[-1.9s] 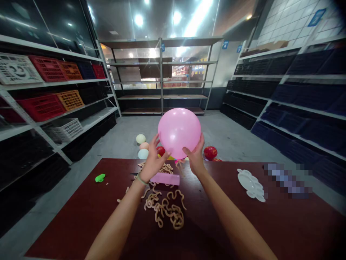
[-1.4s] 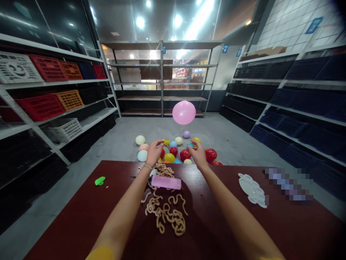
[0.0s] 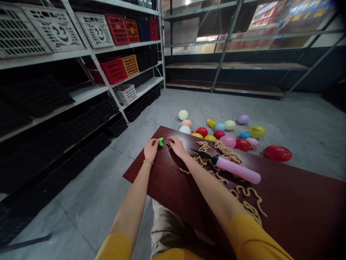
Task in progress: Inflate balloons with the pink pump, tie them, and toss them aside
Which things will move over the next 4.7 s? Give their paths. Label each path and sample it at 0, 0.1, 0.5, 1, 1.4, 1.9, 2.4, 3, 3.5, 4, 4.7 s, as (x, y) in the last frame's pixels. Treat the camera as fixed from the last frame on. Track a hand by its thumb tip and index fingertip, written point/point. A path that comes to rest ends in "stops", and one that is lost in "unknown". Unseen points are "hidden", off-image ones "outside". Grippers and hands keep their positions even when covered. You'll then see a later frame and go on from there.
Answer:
green balloon: (161, 142) (162, 142) (202, 148) (247, 162) (235, 172) (209, 158) (193, 144) (199, 146) (206, 149) (197, 130) (218, 137)
pink hand pump: (231, 168) (231, 168) (231, 168) (231, 168) (230, 167) (229, 166) (233, 169) (230, 174) (225, 173) (224, 176) (227, 176)
left hand: (159, 141)/(159, 142) (159, 140)/(160, 142) (191, 139)/(190, 142) (224, 152)/(219, 153) (219, 164)/(231, 175) (204, 154)/(204, 153) (188, 141)/(190, 138) (200, 144)/(197, 139) (204, 145)/(205, 145) (189, 128)/(194, 134) (208, 139)/(211, 145)
right hand: (166, 140)/(166, 138) (166, 140)/(166, 139) (203, 152)/(195, 151) (236, 166)/(232, 167) (231, 164)/(228, 165) (236, 169)/(230, 158) (240, 180)/(241, 164) (239, 186)/(236, 170) (232, 185)/(229, 168) (234, 191)/(235, 172) (236, 191)/(239, 172)

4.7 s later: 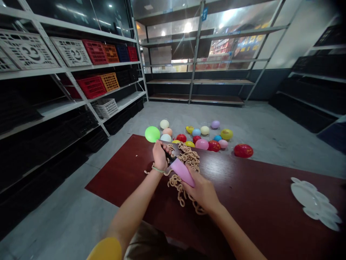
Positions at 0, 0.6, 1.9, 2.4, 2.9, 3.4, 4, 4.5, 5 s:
green balloon: (152, 134) (155, 132) (135, 130) (135, 117) (155, 128) (138, 127) (133, 119) (149, 127) (142, 131)
left hand: (160, 139)/(163, 144) (163, 138)/(164, 144) (147, 134)/(149, 139) (146, 127)/(148, 130) (164, 138)/(166, 144) (152, 132)/(154, 137) (145, 125)/(148, 130) (157, 133)/(159, 139) (157, 138)/(160, 143)

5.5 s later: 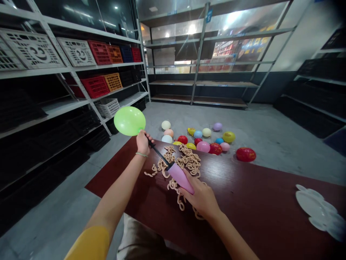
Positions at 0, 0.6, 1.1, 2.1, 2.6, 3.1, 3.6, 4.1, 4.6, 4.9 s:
green balloon: (130, 121) (149, 126) (147, 129) (156, 130) (145, 129) (142, 121) (159, 126) (140, 126) (146, 124) (121, 132)
pink hand pump: (178, 176) (181, 175) (183, 174) (181, 174) (181, 175) (180, 175) (183, 173) (182, 175) (180, 171) (193, 159)
left hand: (143, 129)/(146, 133) (156, 135)/(158, 140) (161, 138)/(164, 144) (163, 141)/(165, 146) (158, 137)/(159, 142) (154, 132)/(155, 135) (166, 141)/(167, 146) (156, 135)/(158, 139) (151, 138)/(154, 143) (144, 141)/(148, 143)
right hand: (184, 188)/(184, 170) (186, 185)/(187, 166) (187, 185)/(189, 166) (185, 185)/(186, 167) (185, 185)/(186, 168) (183, 186)/(184, 168) (186, 184)/(187, 167) (184, 186)/(185, 168) (187, 184)/(187, 165) (201, 170)/(200, 156)

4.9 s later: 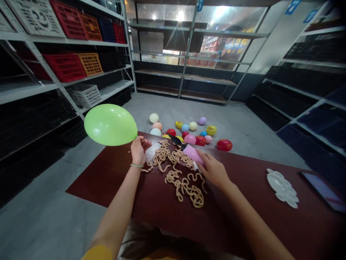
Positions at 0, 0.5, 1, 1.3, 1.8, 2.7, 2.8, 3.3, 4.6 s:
green balloon: (111, 125) (135, 114) (149, 116) (146, 115) (201, 134) (237, 144) (236, 144) (202, 141) (229, 171)
pink hand pump: (191, 152) (174, 153) (175, 154) (197, 163) stops
left hand: (138, 135)/(142, 138) (145, 138)/(148, 143) (150, 140)/(152, 146) (157, 140)/(158, 147) (189, 160)/(186, 165) (193, 152)/(193, 163) (194, 154)/(193, 162) (181, 151)/(178, 154) (190, 159)/(191, 163)
right hand: (197, 162)/(196, 149) (183, 160)/(179, 149) (183, 161)/(180, 148) (186, 157)/(187, 141) (190, 156)/(178, 146) (207, 159)/(194, 153) (207, 160)/(195, 153) (205, 173)/(196, 166) (195, 140)/(197, 145)

